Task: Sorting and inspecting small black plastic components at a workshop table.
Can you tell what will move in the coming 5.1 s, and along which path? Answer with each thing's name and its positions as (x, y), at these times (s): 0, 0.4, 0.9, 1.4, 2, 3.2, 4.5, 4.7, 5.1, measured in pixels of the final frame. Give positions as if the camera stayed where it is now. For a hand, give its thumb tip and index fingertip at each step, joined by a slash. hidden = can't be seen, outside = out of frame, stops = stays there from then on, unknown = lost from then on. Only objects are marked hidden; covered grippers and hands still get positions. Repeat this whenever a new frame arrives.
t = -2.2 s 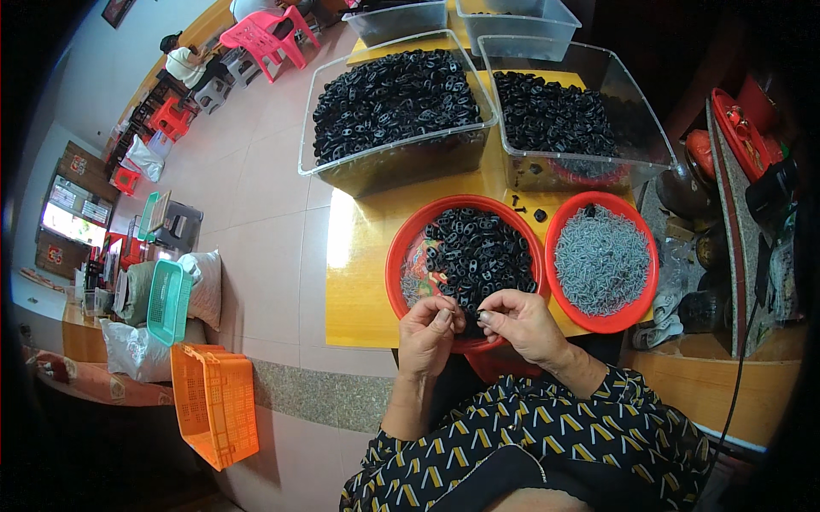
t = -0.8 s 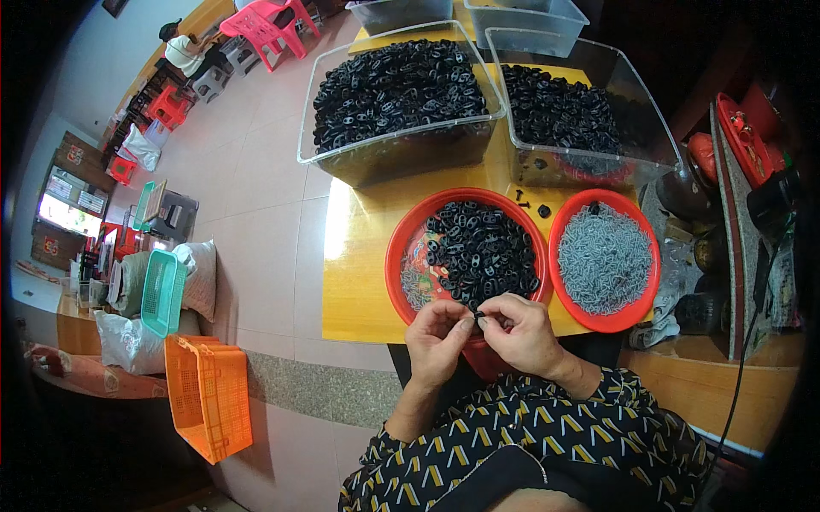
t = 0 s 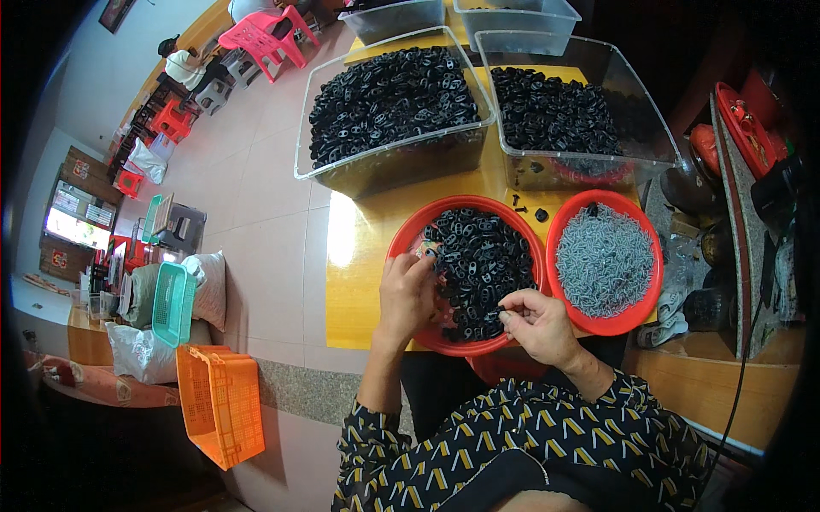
small black plastic plunger: (501, 312) (499, 314) (499, 313) (492, 300) (488, 305) (488, 317) (486, 319) stops
black oval plastic cord-lock housing: hidden hidden hidden (479, 316) (471, 320) (467, 325) stops
left hand: (428, 275)/(430, 259) (428, 272)/(426, 257) (432, 273)/(432, 265) (475, 325)/(478, 307) (470, 329)/(472, 310) (469, 335)/(465, 312) (470, 336)/(470, 314) (457, 340)/(461, 313) (464, 338)/(465, 310)
right hand: (503, 316)/(501, 309) (501, 320)/(500, 313) (502, 316)/(500, 308) (499, 302)/(494, 293) (493, 307)/(491, 301) (493, 313)/(486, 309) stops

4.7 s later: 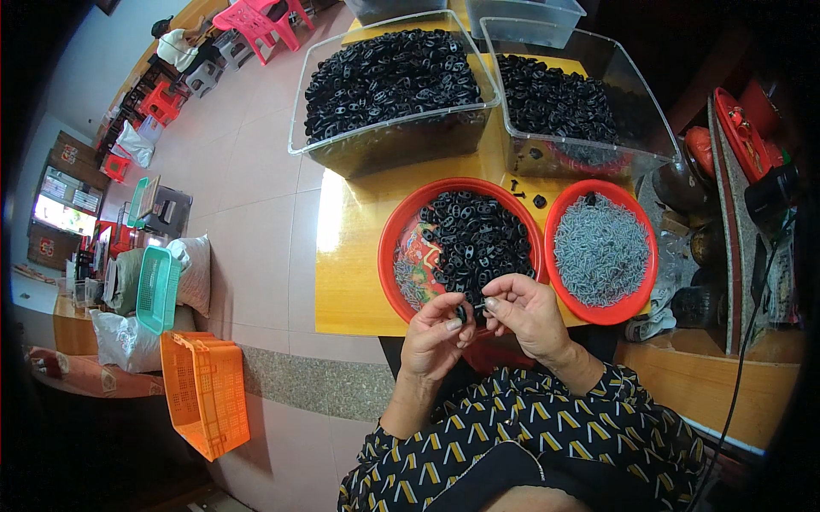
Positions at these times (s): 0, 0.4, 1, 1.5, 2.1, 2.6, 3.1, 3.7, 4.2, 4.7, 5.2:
small black plastic plunger: (482, 306) (481, 306) (483, 307) (480, 309) (482, 310) (480, 314) (482, 314) (491, 330) (489, 324) (488, 319) (486, 317)
black oval plastic cord-lock housing: (461, 312) (467, 311) (472, 311) (474, 313) (475, 311) (475, 315) (477, 315) (487, 331) (491, 333) (486, 320) (484, 318)
left hand: (454, 324)/(458, 297) (462, 323)/(463, 294) (470, 323)/(470, 296) (474, 324)/(473, 299) (472, 323)/(471, 297) (474, 326)/(475, 300) (474, 325)/(474, 299) (484, 340)/(487, 313) (488, 340)/(493, 315) (482, 333)/(484, 304) (484, 330)/(483, 301)
right hand: (490, 301)/(485, 291) (488, 308)/(485, 293) (489, 310)/(484, 299) (485, 311)/(482, 301) (491, 304)/(480, 298) (489, 313)/(484, 308) (491, 311)/(486, 306) (499, 326)/(493, 322) (499, 327)/(490, 326) (503, 317)/(493, 313) (499, 314)/(490, 313)

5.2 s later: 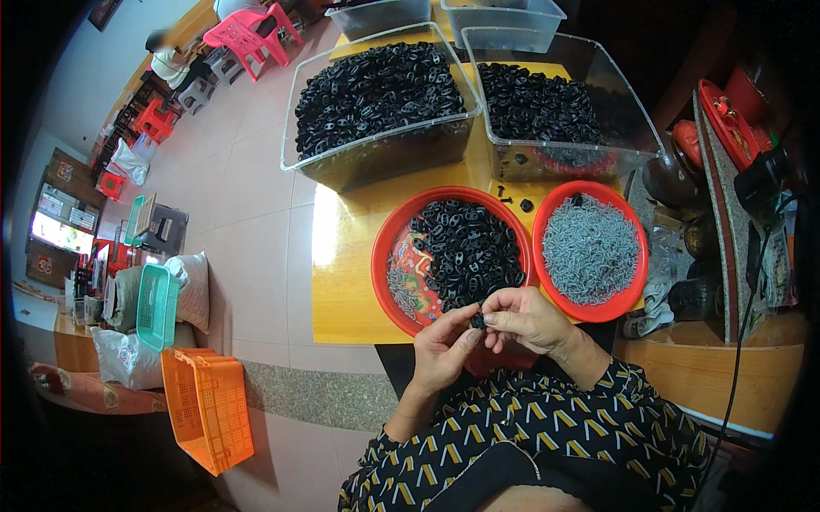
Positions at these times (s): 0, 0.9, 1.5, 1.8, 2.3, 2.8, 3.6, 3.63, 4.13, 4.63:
left hand: (477, 333)/(475, 305) (471, 328)/(467, 302) (474, 327)/(471, 301) (480, 333)/(477, 308) (443, 327)/(435, 309) (423, 322)/(415, 310) (428, 324)/(422, 313) (428, 324)/(422, 313) (410, 313)/(407, 301) (412, 294)/(409, 289)
right hand: (491, 316)/(483, 316) (483, 319)/(478, 317) (485, 318)/(479, 308) (483, 320)/(484, 316) (603, 172)/(591, 159) (514, 274)/(512, 268) (463, 285)/(465, 281) (460, 286)/(461, 282) (445, 288)/(446, 285) (482, 304)/(480, 298)

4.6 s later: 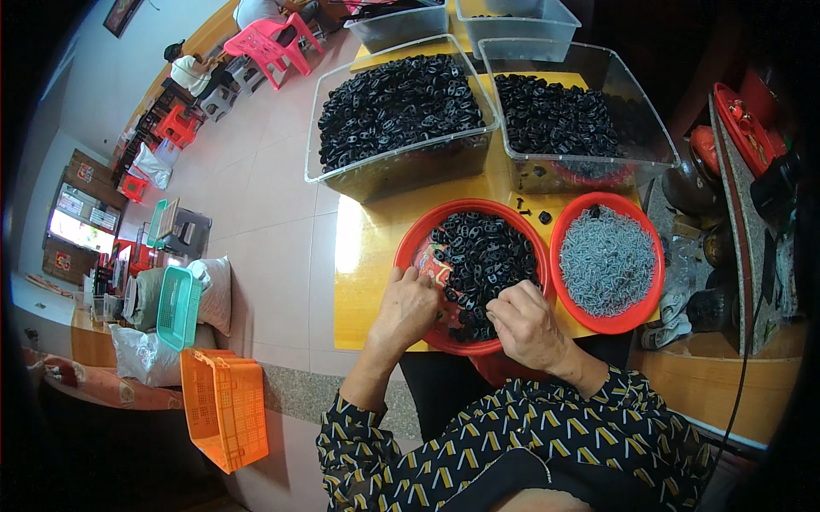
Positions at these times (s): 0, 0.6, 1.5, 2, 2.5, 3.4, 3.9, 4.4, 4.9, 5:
small black plastic plunger: hidden (499, 313) (489, 321) (487, 320) (482, 319) (482, 319) (504, 313) (518, 311) (510, 315) (509, 313)
left hand: (431, 304)/(428, 299) (430, 295)/(429, 287) (468, 322)/(468, 318) (465, 320)/(460, 310) (466, 321)/(456, 308) (473, 323)/(460, 314) (472, 317)/(467, 304) (445, 299)/(451, 284) (449, 298)/(452, 293) (450, 297)/(452, 292)
right hand: (498, 316)/(496, 310) (506, 318)/(503, 308) (500, 318)/(486, 310) (491, 319)/(484, 318) (487, 324)/(483, 314) (491, 321)/(487, 315) (508, 314)/(506, 307) (520, 314)/(516, 307) (513, 316)/(510, 312) (513, 316)/(510, 314)

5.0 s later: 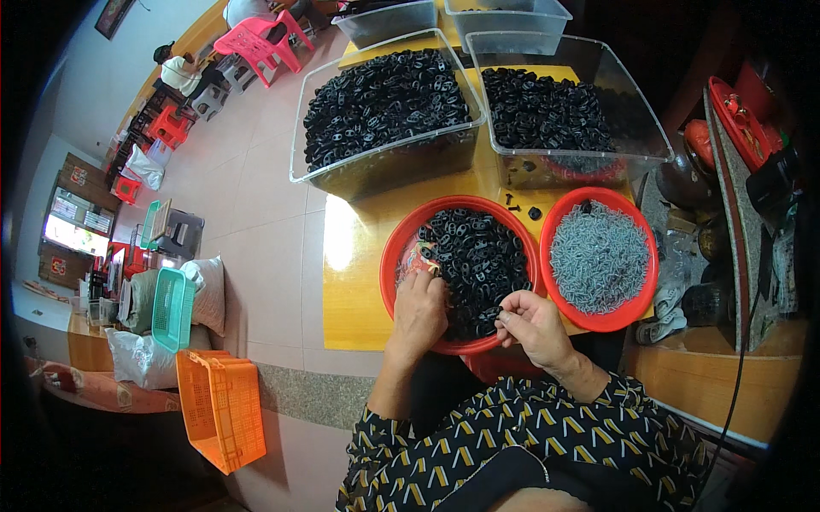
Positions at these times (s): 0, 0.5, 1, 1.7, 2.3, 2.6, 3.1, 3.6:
small black plastic plunger: (498, 311) (485, 307) (485, 303) (481, 310) (479, 317) stops
left hand: (439, 295)/(441, 290) (450, 312)/(460, 306) (470, 325)/(467, 311) (453, 319)/(448, 311) (458, 330)/(454, 306) (461, 330)/(456, 306) (464, 333)/(459, 307) (468, 333)/(464, 310)
right hand: (502, 314)/(499, 312) (491, 310)/(483, 308) (491, 306)/(483, 301) (486, 313)/(479, 306) (481, 316)/(480, 313) (485, 318)/(482, 312) stops

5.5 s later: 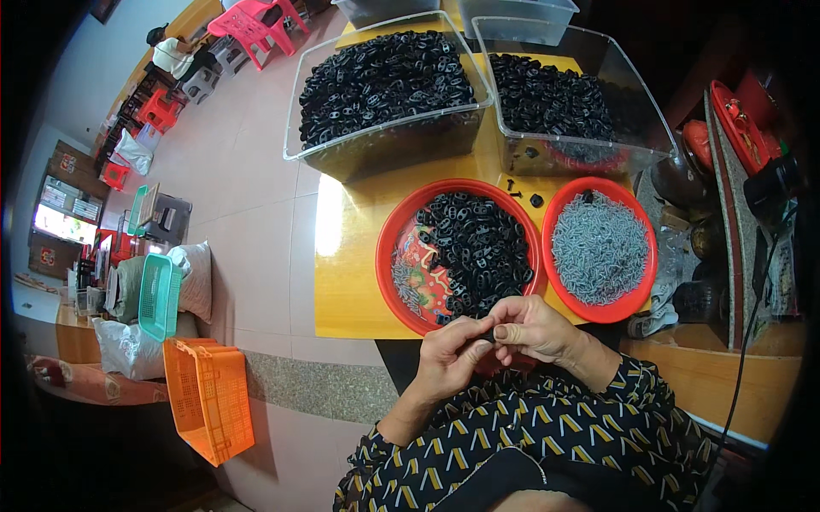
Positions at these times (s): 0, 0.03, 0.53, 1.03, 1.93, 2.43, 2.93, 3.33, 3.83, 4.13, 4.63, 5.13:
left hand: (488, 344)/(491, 321) (488, 344)/(491, 321) (487, 329)/(485, 301) (451, 323)/(441, 307) (425, 321)/(420, 308) (424, 321)/(419, 307) (399, 289)/(400, 274) (409, 270)/(414, 259) (411, 268)/(406, 259) (414, 266)/(409, 259) (413, 267)/(409, 262) (402, 264)/(399, 257)
right hand: (499, 327)/(491, 324) (498, 327)/(490, 324) (501, 314)/(495, 313) (577, 214)/(561, 201) (455, 282)/(455, 279) (460, 324)/(464, 321) (455, 324)/(453, 319) (454, 324)/(452, 323) (484, 274)/(483, 270) (460, 255)/(461, 253) (447, 246)/(449, 244) (467, 293)/(469, 286)

